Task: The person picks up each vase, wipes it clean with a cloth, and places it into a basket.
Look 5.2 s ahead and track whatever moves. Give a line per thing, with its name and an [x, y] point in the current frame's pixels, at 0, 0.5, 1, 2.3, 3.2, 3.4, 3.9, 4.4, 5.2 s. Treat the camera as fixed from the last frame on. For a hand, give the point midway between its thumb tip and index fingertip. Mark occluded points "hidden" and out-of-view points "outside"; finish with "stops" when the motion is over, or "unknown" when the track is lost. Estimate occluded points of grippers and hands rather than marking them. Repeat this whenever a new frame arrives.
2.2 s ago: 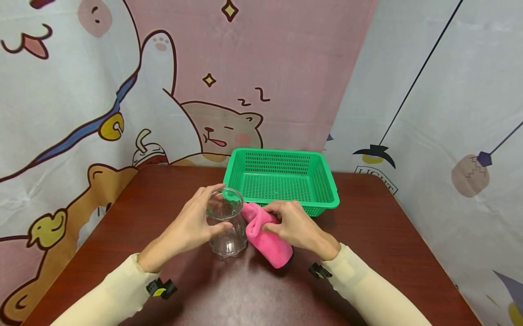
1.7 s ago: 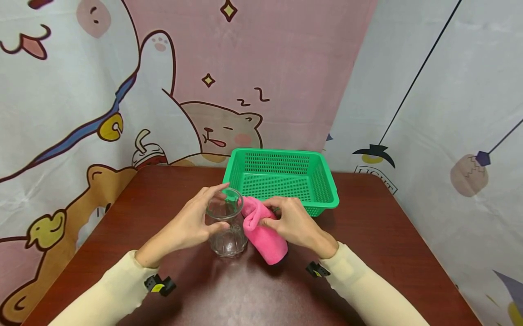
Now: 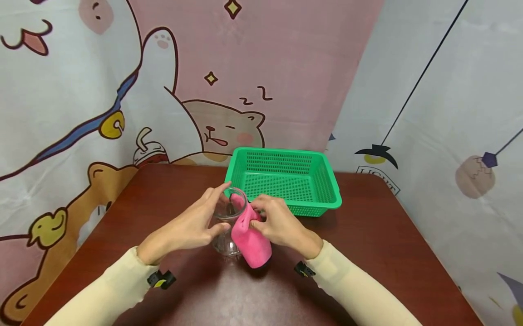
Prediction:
pink cloth: [251, 235] [256, 244] [261, 251] [262, 252] [260, 247] [258, 244] [256, 241] [254, 239] [256, 231]
right hand: [253, 220] [257, 229] [261, 239] [262, 239] [258, 233] [254, 228] [251, 224] [250, 220] [255, 211]

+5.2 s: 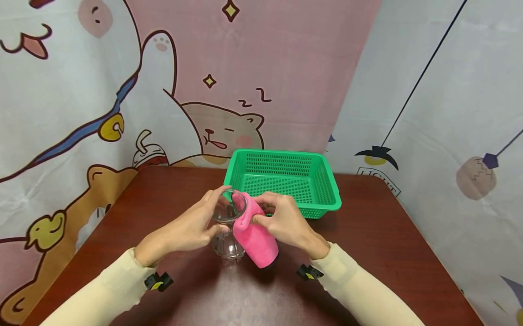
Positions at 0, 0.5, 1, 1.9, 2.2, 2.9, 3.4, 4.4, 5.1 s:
pink cloth: [254, 233] [251, 234] [249, 236] [254, 243] [257, 247] [264, 255] [265, 255] [263, 254] [258, 247]
right hand: [254, 213] [253, 215] [252, 218] [255, 227] [255, 232] [265, 241] [264, 241] [258, 238] [253, 228]

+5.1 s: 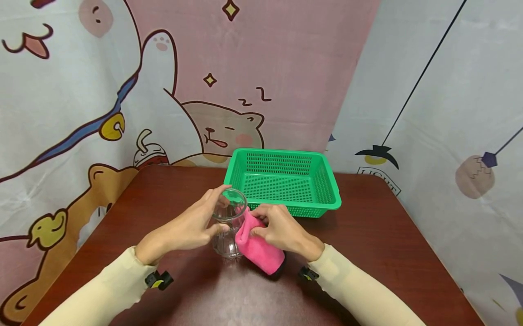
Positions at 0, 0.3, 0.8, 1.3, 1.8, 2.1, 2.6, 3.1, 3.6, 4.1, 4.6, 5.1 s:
pink cloth: [258, 245] [257, 241] [254, 233] [256, 228] [255, 228] [253, 229] [250, 234] [252, 239] [256, 245] [263, 250] stops
right hand: [253, 227] [252, 223] [252, 213] [255, 208] [256, 209] [255, 211] [252, 217] [252, 223] [253, 229] [262, 235] [264, 240] [264, 240]

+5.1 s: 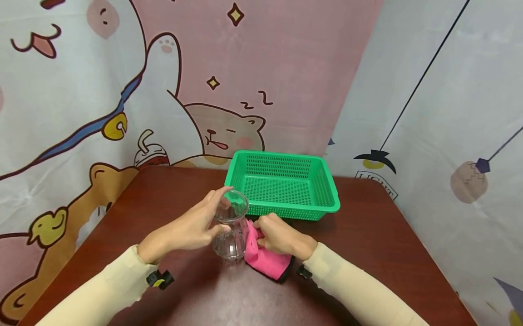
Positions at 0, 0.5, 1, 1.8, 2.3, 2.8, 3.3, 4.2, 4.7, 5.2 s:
pink cloth: [266, 254] [266, 254] [265, 251] [260, 243] [256, 236] [256, 229] [254, 229] [257, 239] [261, 245] [266, 252]
right hand: [264, 241] [266, 240] [261, 237] [254, 224] [255, 214] [256, 210] [254, 211] [255, 222] [256, 231] [266, 240]

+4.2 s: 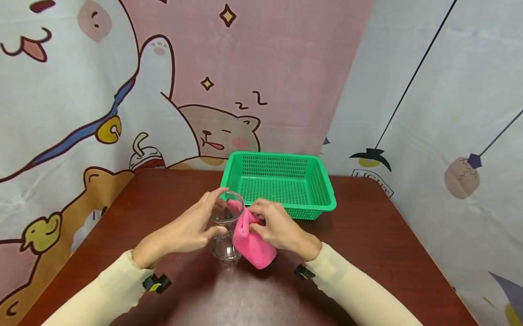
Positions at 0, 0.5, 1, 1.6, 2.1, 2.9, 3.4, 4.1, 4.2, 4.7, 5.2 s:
pink cloth: [253, 240] [257, 245] [263, 253] [263, 253] [260, 247] [256, 231] [266, 228] [268, 226] [267, 228] [260, 233] [250, 234]
right hand: [251, 223] [253, 232] [262, 240] [261, 239] [253, 229] [255, 213] [266, 211] [269, 210] [268, 211] [258, 215] [249, 216]

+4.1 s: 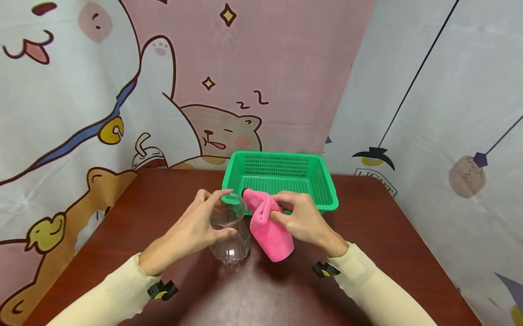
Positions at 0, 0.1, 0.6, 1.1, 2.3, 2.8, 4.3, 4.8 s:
pink cloth: [270, 226] [269, 228] [262, 233] [251, 234] [258, 252] [264, 260] [257, 246] [255, 234]
right hand: [271, 210] [269, 211] [260, 215] [250, 216] [254, 235] [263, 246] [250, 227] [253, 214]

